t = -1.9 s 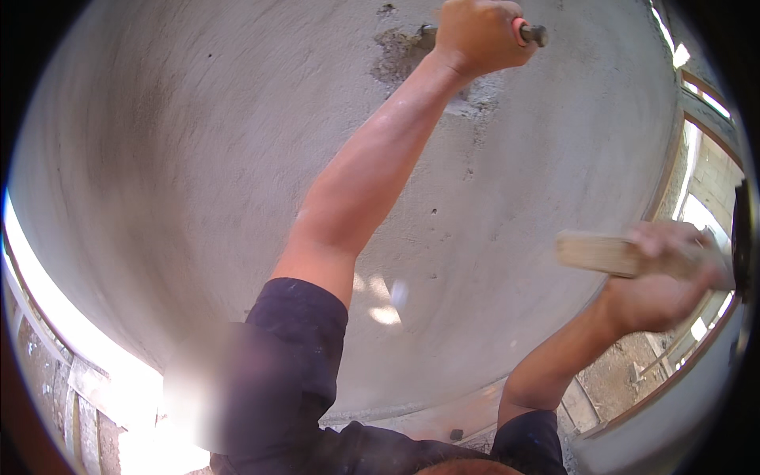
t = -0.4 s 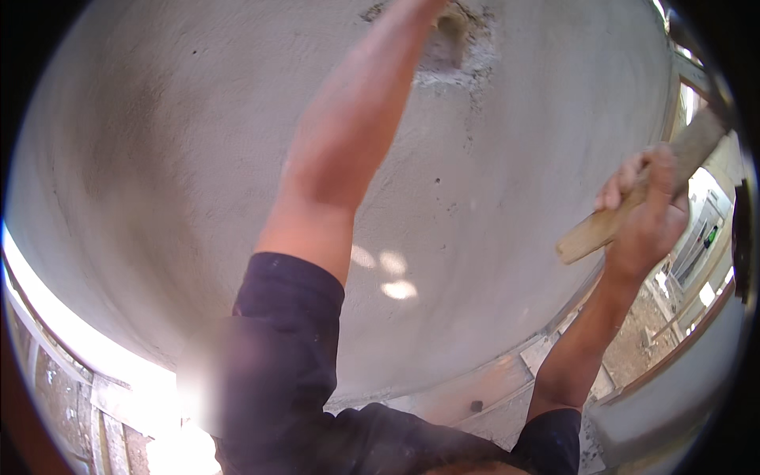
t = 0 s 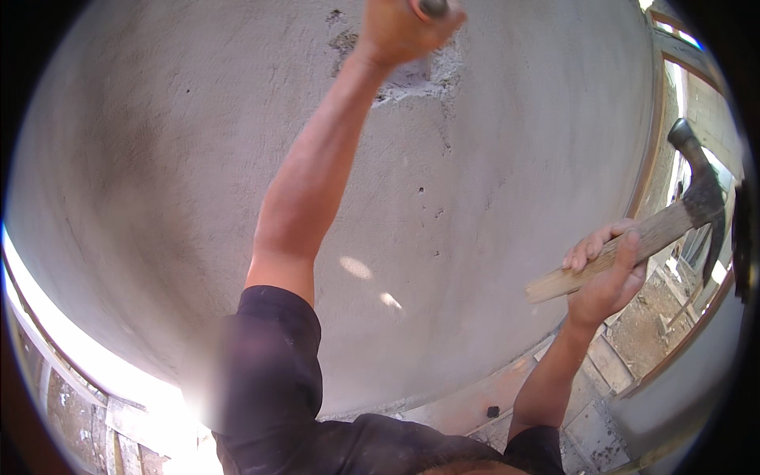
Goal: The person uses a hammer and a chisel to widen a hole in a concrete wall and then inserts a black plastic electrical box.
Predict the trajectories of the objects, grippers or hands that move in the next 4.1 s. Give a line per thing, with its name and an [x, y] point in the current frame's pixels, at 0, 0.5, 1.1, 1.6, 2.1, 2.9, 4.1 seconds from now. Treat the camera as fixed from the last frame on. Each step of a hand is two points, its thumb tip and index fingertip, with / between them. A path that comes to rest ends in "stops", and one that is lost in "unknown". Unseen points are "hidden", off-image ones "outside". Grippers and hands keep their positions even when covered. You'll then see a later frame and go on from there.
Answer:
claw hammer with wooden handle: [641, 240] [590, 239] [521, 137] [635, 205] [586, 228] [599, 213] [669, 198]
steel chisel with orange grip: [416, 12] [432, 39] [429, 32] [440, 26] [439, 37] [438, 17] outside
left hand: [447, 5]/[434, 13] [468, 42]/[442, 46] [465, 35]/[443, 38] [467, 23]/[443, 30] [472, 42]/[450, 43] [470, 10]/[445, 18] outside
right hand: [640, 228]/[614, 235] [559, 239]/[548, 240] [510, 161]/[513, 163] [649, 174]/[608, 152] [556, 218]/[549, 214] [593, 157]/[565, 159] [650, 182]/[631, 195]

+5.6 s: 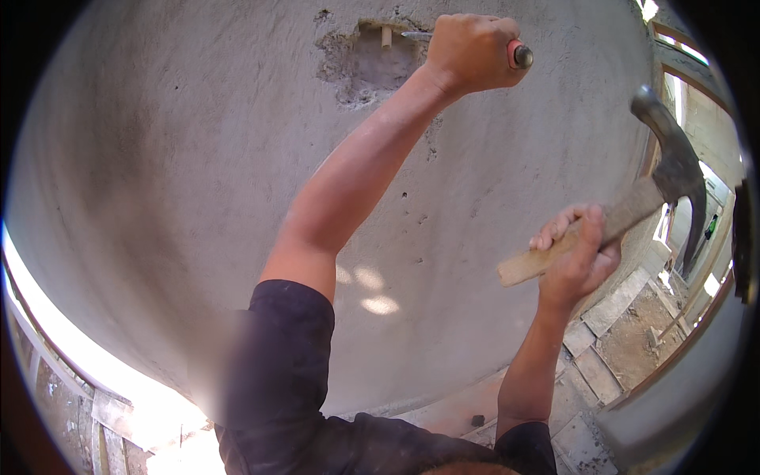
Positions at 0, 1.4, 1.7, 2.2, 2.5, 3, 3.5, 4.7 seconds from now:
claw hammer with wooden handle: [617, 216] [594, 186] [580, 185] [547, 134] [538, 127] [625, 244] [616, 272] [643, 230]
steel chisel with orange grip: [481, 49] [445, 43] [461, 43] [441, 41] [443, 41] [498, 54] [479, 44] [483, 24]
left hand: [510, 44]/[498, 44] [481, 35]/[461, 41] [489, 38]/[471, 42] [468, 35]/[455, 38] [475, 35]/[462, 38] [527, 57]/[516, 56] [506, 45]/[493, 44] [510, 12]/[493, 24]
right hand: [591, 197]/[570, 211] [568, 170]/[547, 183] [565, 167]/[543, 172] [537, 141]/[527, 162] [525, 133]/[521, 151] [620, 231]/[596, 244] [595, 261]/[577, 266] [668, 197]/[638, 196]

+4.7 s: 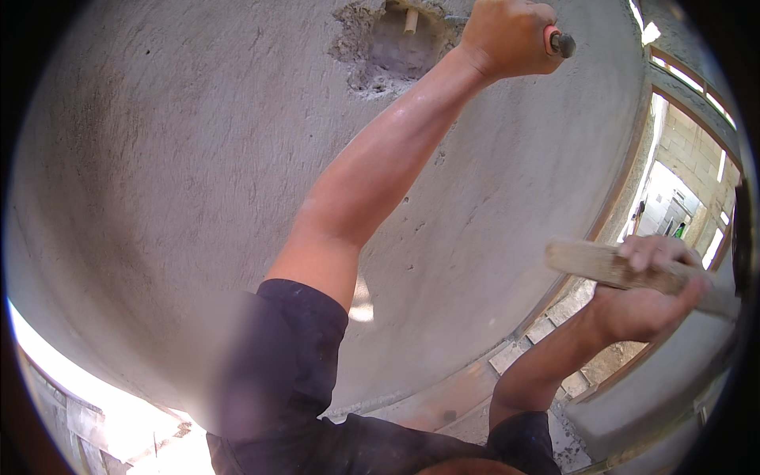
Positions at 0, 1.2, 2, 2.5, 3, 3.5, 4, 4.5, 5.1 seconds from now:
claw hammer with wooden handle: [659, 273] [610, 138] [574, 141] [616, 207] [574, 283] [527, 262] [529, 248] [559, 188] [590, 272]
steel chisel with orange grip: [522, 33] [492, 27] [490, 22] [493, 8] [490, 88] [484, 63] [469, 55] [469, 49] [444, 74]
left hand: [556, 30]/[532, 36] [534, 20]/[518, 25] [527, 31]/[512, 30] [533, 27]/[519, 25] [512, 114]/[498, 95] [507, 77]/[499, 70] [502, 66]/[495, 62] [496, 64]/[488, 56] [469, 94]/[463, 91]
right hand: [684, 250]/[659, 242] [647, 175]/[624, 181] [560, 150]/[551, 173] [598, 204]/[584, 220] [569, 280]/[553, 284] [536, 260]/[515, 265] [539, 250]/[514, 251] [563, 164]/[542, 176] [592, 270]/[574, 265]

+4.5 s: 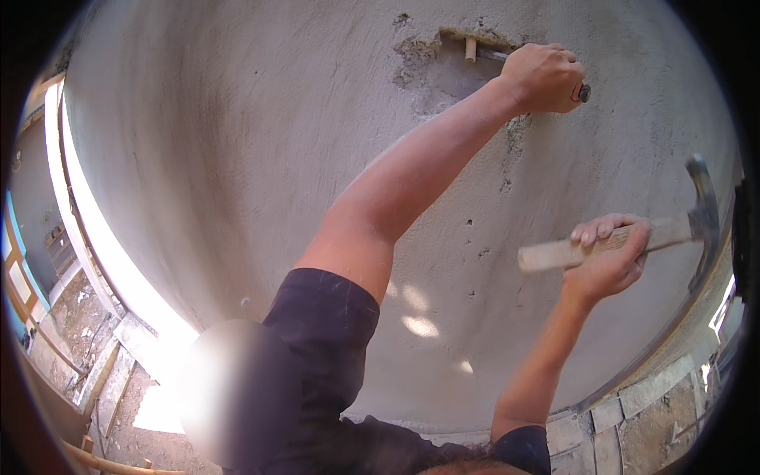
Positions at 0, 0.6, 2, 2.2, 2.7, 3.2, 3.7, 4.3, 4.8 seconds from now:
claw hammer with wooden handle: [641, 237] [653, 344] [562, 383] [531, 442] outside [467, 450] stops
steel chisel with orange grip: [540, 74] [525, 102] [423, 107] [426, 323] [332, 457] [362, 434] hidden hidden [522, 408]
black plastic electrical box: [476, 465] [476, 465] [476, 465] [476, 465] [476, 465] [476, 465] outside [493, 430] [522, 339]
left hand: [568, 88]/[561, 80] [543, 121]/[536, 118] [412, 84]/[388, 85] [430, 290]/[413, 295] [360, 471]/[353, 463] [377, 451]/[376, 448] [408, 457]/[406, 453] [465, 446]/[474, 418] [522, 371]/[502, 317]
right hand: [628, 198]/[605, 211] [652, 341]/[634, 330] [540, 386]/[535, 392] [516, 437]/[509, 445] outside [453, 460]/[456, 463] outside [492, 441]/[495, 434] [534, 365]/[552, 338]

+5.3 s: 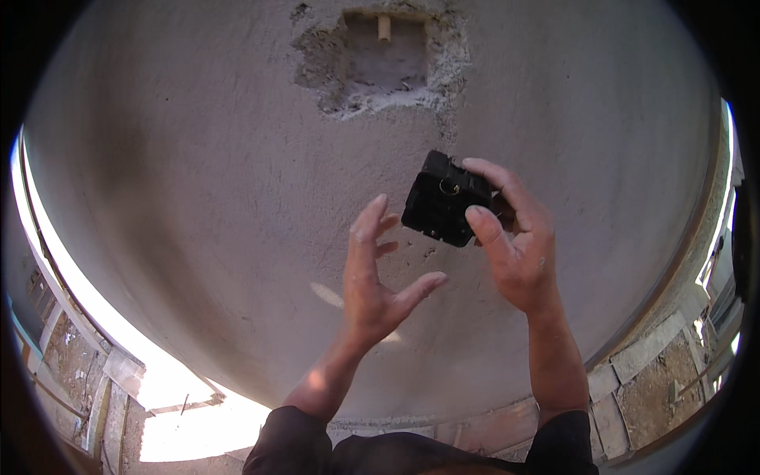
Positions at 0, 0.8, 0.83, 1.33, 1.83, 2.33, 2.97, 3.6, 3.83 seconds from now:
black plastic electrical box: [448, 199] [387, 64] [387, 63] [383, 60] [389, 56] [384, 57] [387, 55] [376, 55] [383, 50]
left hand: [444, 279]/[379, 197] [374, 94]/[373, 29] [373, 92]/[372, 29] [372, 83]/[369, 26] [373, 41]/[364, 28] [365, 38]/[354, 34] [366, 32]/[361, 33] [367, 31]/[361, 23] [370, 29]/[360, 27]
right hand: [470, 208]/[468, 170] [411, 42]/[421, 45] [410, 40]/[421, 43] [404, 43]/[413, 40] [409, 37]/[411, 33] [403, 38]/[408, 35] [411, 31]/[408, 35] [406, 27]/[405, 30] [413, 36]/[412, 35]

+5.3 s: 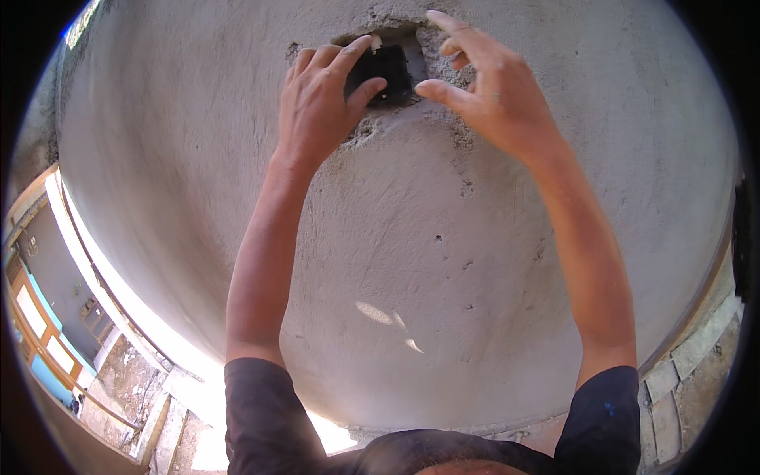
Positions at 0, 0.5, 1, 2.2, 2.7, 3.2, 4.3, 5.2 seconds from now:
left hand: [379, 81]/[368, 41] [367, 51]/[366, 37] [406, 65]/[385, 11] [417, 3]/outside [328, 3]/outside [402, 107]/[362, 40] [389, 105]/[361, 42] [390, 105]/[371, 48]
right hand: [426, 85]/[440, 21] [555, 111]/[560, 88] [595, 155]/[604, 136] unknown

